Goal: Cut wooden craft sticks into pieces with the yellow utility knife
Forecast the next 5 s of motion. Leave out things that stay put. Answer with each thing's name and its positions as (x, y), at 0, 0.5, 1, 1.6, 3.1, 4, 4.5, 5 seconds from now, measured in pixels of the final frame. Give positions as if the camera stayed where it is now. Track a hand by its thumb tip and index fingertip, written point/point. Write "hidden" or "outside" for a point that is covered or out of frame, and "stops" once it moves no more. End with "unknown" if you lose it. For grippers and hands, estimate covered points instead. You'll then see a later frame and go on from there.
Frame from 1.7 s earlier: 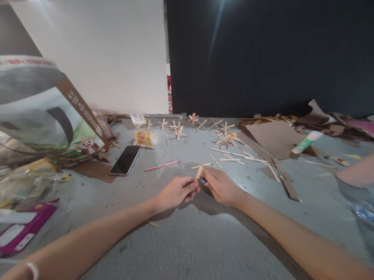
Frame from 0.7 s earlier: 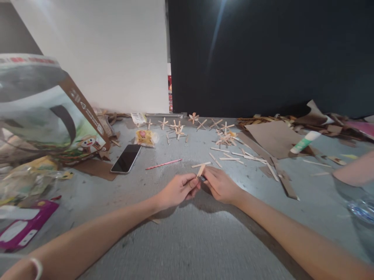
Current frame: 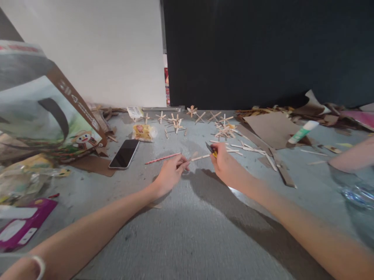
yellow utility knife: (213, 152) (207, 171) (196, 171) (195, 170) stops
right hand: (211, 155)/(209, 149) (212, 181)/(206, 173) (206, 181)/(196, 167) (203, 180)/(195, 169) (204, 185)/(195, 172) (203, 188)/(193, 171) stops

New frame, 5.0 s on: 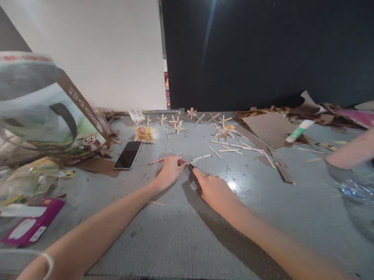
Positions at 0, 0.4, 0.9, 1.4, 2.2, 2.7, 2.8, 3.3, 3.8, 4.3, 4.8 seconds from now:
yellow utility knife: (193, 169) (207, 161) (207, 163) (209, 162) (212, 158) (208, 162) stops
wooden craft stick: (191, 163) (187, 150) (189, 149) (193, 151) (187, 150) (193, 153) (194, 153) (195, 154) stops
left hand: (188, 163)/(188, 168) (184, 153)/(183, 156) (189, 154)/(187, 157) (192, 156)/(189, 160) (188, 154)/(186, 160) (192, 157)/(189, 163) (193, 158)/(190, 163) (193, 160)/(191, 166) (195, 160)/(193, 168) (194, 160)/(193, 168) (195, 161)/(193, 171)
right hand: (207, 188)/(194, 171) (208, 167)/(206, 164) (212, 166)/(202, 158) (213, 165)/(204, 156) (215, 161)/(207, 154) (211, 165)/(202, 159) stops

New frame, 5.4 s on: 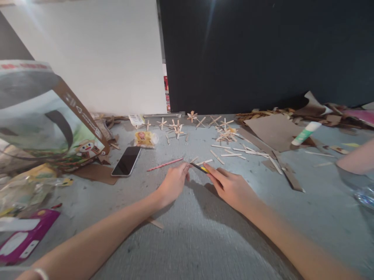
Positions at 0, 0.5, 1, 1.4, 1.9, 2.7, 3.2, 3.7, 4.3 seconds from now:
yellow utility knife: (202, 169) (205, 173) (197, 174) (196, 174) (194, 173) (195, 174) (196, 175) (208, 163) (216, 161)
wooden craft stick: (192, 162) (191, 168) (192, 168) (191, 168) (192, 168) (195, 169) (194, 167) (187, 158) (191, 155)
left hand: (187, 166)/(192, 173) (188, 169)/(189, 173) (187, 169)/(189, 173) (187, 169)/(191, 173) (187, 169)/(188, 175) (188, 170)/(191, 174) (188, 170)/(191, 172) (184, 159)/(184, 162) (189, 161)/(186, 164)
right hand: (209, 177)/(202, 166) (211, 183)/(204, 171) (205, 183)/(197, 171) (206, 188)/(198, 173) (205, 191)/(196, 172) (206, 193)/(197, 173) (207, 191)/(199, 174) (210, 179)/(207, 159) (216, 166)/(213, 167)

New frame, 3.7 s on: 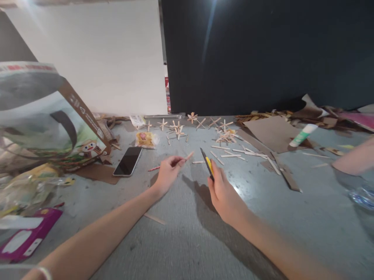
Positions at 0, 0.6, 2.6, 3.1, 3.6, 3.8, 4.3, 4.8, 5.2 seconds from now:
yellow utility knife: (208, 163) (216, 161) (219, 169) (210, 179) (221, 177) (223, 176) (218, 176) (222, 173) (219, 180)
wooden craft stick: (188, 158) (192, 155) (192, 163) (194, 164) (200, 170) (204, 185) (205, 185) (202, 178) (199, 181)
left hand: (185, 160)/(184, 162) (190, 162)/(187, 164) (198, 172)/(197, 173) (197, 174)/(198, 172) (205, 179)/(195, 186) (210, 188)/(199, 196) (206, 191)/(209, 172) (201, 187)/(206, 182) (203, 190)/(203, 182)
right hand: (211, 179)/(208, 159) (216, 166)/(213, 167) (213, 172)/(208, 171) (207, 182)/(199, 177) (211, 174)/(207, 176) (210, 172)/(211, 180) (206, 175)/(211, 182) (217, 174)/(216, 177) (216, 181)/(210, 178)

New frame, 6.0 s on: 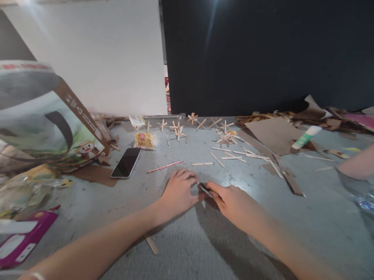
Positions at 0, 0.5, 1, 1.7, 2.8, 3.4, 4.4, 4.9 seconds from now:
yellow utility knife: (206, 190) (204, 190) (200, 189) (223, 190) (225, 194) (216, 171) (218, 178) (214, 182)
wooden craft stick: (199, 186) (199, 187) (196, 188) (196, 184) (196, 181) (199, 179) (197, 176) (191, 169)
left hand: (206, 196)/(201, 187) (204, 195)/(200, 188) (206, 195)/(200, 190) (205, 195)/(200, 188) (205, 195)/(202, 178) (202, 190)/(203, 170) (202, 187)/(199, 166) (195, 175)/(192, 178)
right hand: (216, 194)/(207, 195) (220, 200)/(205, 192) (213, 195)/(203, 192) (208, 186)/(206, 185) (207, 178)/(208, 178) (206, 169)/(208, 171) (203, 177)/(203, 178) (208, 183)/(201, 176)

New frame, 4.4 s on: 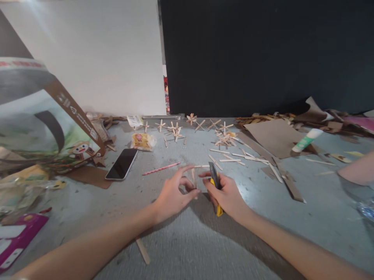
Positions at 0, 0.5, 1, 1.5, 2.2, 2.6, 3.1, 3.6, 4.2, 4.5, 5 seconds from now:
yellow utility knife: (215, 182) (210, 187) (207, 189) (208, 189) (214, 193) (209, 186) (206, 181) (204, 183) (204, 186) (212, 186) (206, 179)
wooden craft stick: (194, 180) (187, 172) (186, 172) (188, 173) (188, 174) (189, 173) (192, 175) (191, 176) (191, 177) (190, 175) (182, 170)
left hand: (199, 191)/(196, 169) (192, 178)/(188, 181) (190, 179)/(186, 182) (189, 180)/(188, 183) (191, 182)/(187, 185) (191, 181)/(189, 182) (194, 189)/(193, 179) (192, 190)/(194, 180) (194, 188)/(192, 177) (194, 185)/(190, 184) (188, 175)/(183, 180)
right hand: (199, 180)/(200, 182) (204, 187)/(197, 179) (203, 191)/(195, 182) (202, 189)/(194, 182) (202, 188)/(194, 188) (202, 185)/(199, 192) (196, 182)/(198, 184) (195, 183)/(196, 186) (195, 183)/(195, 184) (199, 181)/(199, 185) (197, 177)/(197, 182)

